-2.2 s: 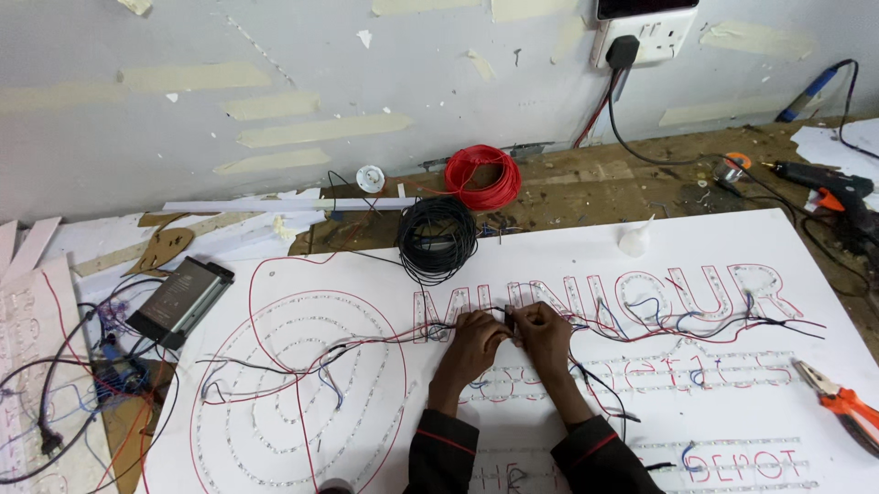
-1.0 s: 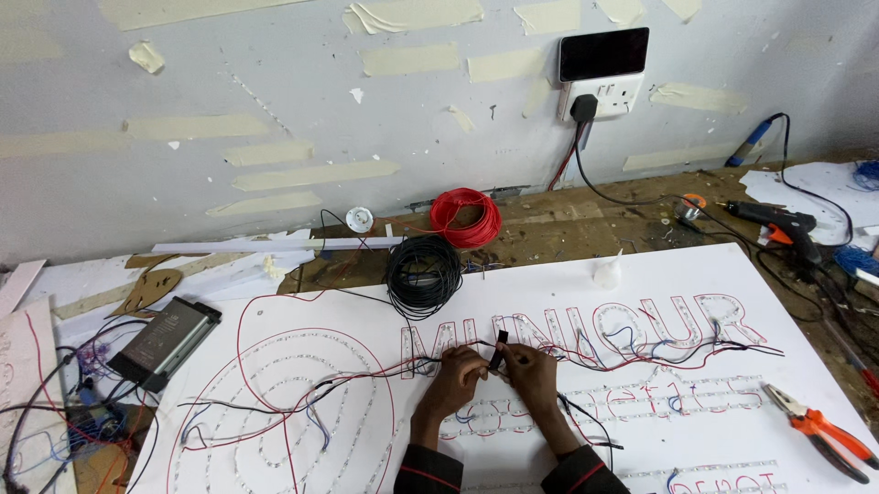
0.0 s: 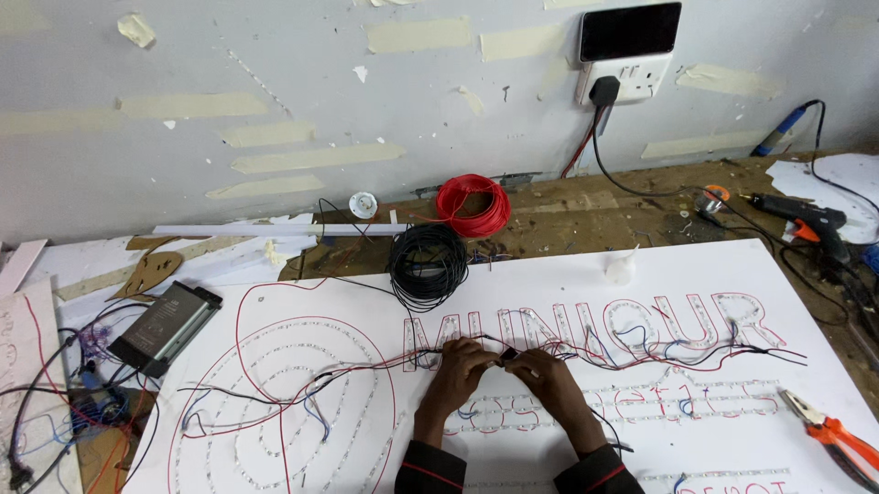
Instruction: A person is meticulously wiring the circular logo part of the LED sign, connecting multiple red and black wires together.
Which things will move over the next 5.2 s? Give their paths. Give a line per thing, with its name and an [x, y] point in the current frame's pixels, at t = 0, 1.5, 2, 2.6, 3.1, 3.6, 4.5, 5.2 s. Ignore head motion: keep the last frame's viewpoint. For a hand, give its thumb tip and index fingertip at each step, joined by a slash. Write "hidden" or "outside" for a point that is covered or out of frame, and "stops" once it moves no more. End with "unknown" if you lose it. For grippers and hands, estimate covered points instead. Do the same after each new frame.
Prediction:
black electrical tape strip: [507, 355] [492, 378] [500, 354] [512, 355] [499, 371] [490, 370] [506, 355] [495, 360]
left hand: [491, 364]/[500, 361] [480, 369]/[477, 370] [482, 368]/[495, 367] [504, 363]/[506, 362] [491, 360]/[496, 370] [490, 352]/[491, 368] [504, 365]/[508, 362] [490, 353]/[497, 360]
right hand: [508, 370]/[505, 368] [485, 373]/[489, 363] [498, 342]/[501, 349] [509, 339]/[511, 337] [515, 368]/[501, 357] [492, 372]/[490, 368] [507, 342]/[507, 339] [495, 365]/[497, 364]

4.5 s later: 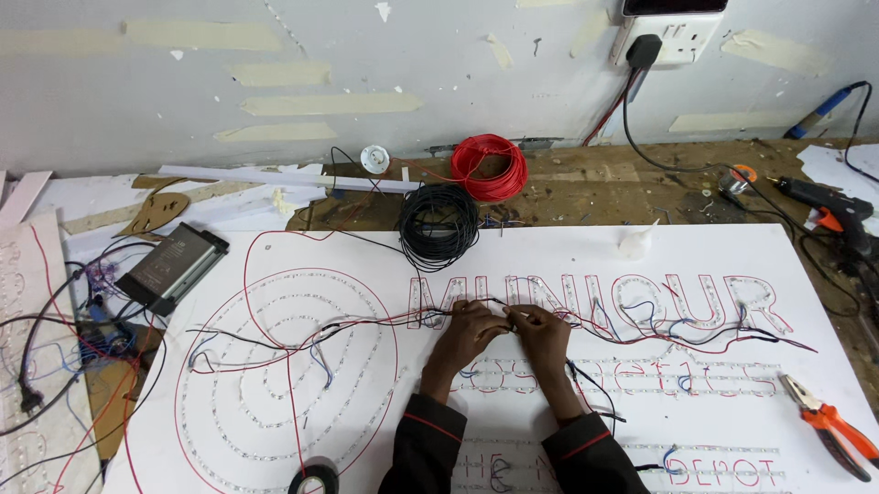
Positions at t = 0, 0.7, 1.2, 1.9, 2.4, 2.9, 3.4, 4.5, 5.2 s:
left hand: [507, 329]/[511, 326] [493, 316]/[500, 324] [501, 325]/[500, 313] [486, 332]/[503, 331] [494, 321]/[496, 332] [494, 321]/[500, 315] [493, 319]/[498, 320] [501, 332]/[497, 330] outside
right hand: [511, 307]/[512, 304] [498, 328]/[500, 327] [511, 311]/[512, 317] [514, 343]/[505, 324] [500, 333]/[499, 326] [505, 318]/[516, 309] [508, 325]/[507, 318] [507, 322]/[510, 312] outside

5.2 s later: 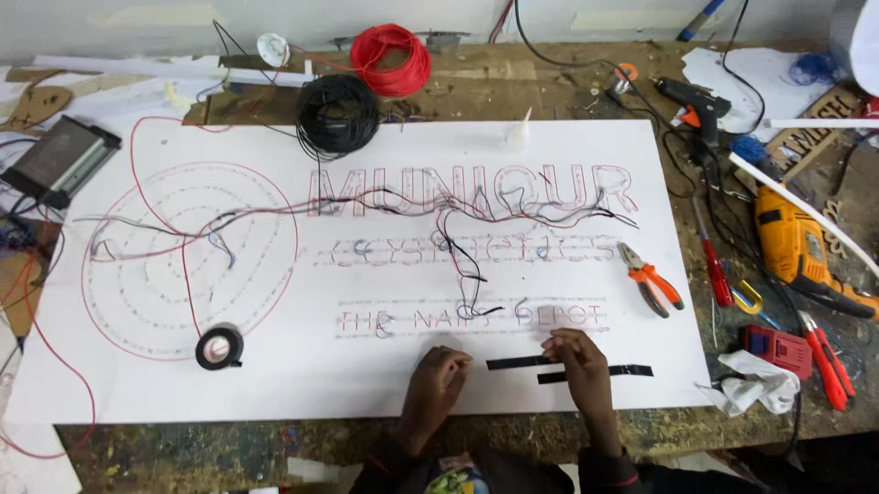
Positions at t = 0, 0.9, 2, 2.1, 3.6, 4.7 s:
left hand: [469, 366]/[472, 361] [488, 366]/[491, 360] [486, 363]/[489, 360] [487, 363]/[491, 359] [491, 368]/[495, 372] [489, 361]/[489, 354]
right hand: [561, 339]/[549, 334] [582, 319]/[576, 316] [573, 317]/[571, 315] stops

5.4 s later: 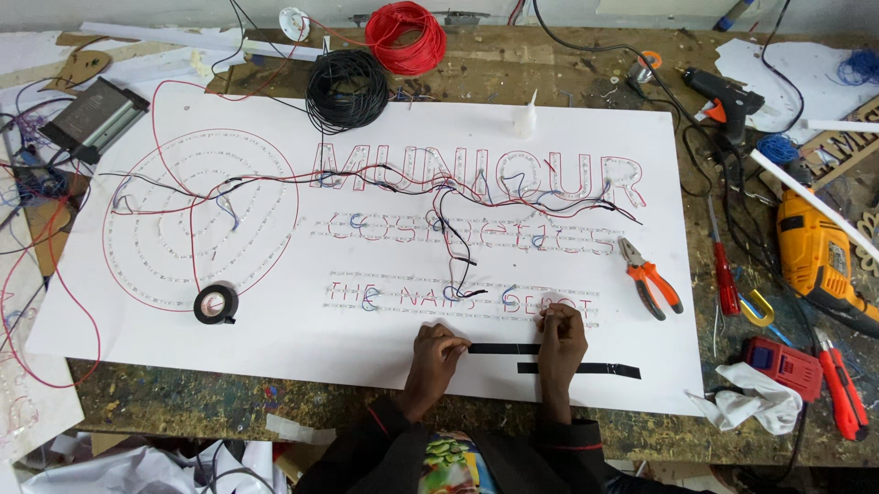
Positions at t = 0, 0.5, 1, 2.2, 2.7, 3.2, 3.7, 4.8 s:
black electrical tape strip: [505, 349] [505, 349] [505, 349] [505, 349] [505, 349] [527, 351] [527, 350] hidden
left hand: [464, 345]/[472, 344] [461, 344]/[466, 343] [469, 347]/[469, 349] [465, 352]/[468, 356] [477, 345]/[479, 350] [489, 346]/[477, 331] [487, 358]/[464, 343] [435, 328]/[457, 328]
right hand: [554, 311]/[549, 309] [555, 313]/[551, 309] [553, 312]/[547, 311] [586, 280]/[543, 265] [597, 276]/[549, 270] [577, 267]/[553, 269] [577, 264]/[555, 263] [455, 331]/[445, 315]

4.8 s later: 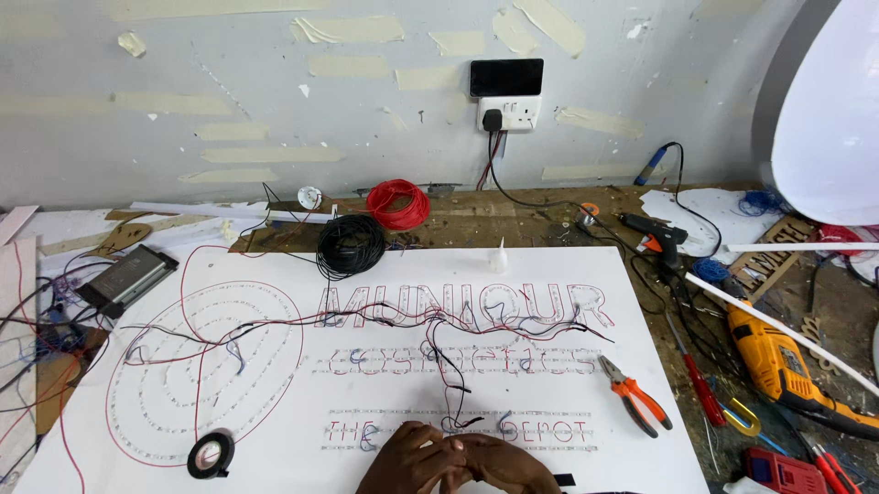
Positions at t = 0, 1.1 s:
left hand: [438, 454]/[460, 450] [445, 319]/[446, 315]
right hand: [459, 457]/[447, 443] [465, 326]/[455, 327]

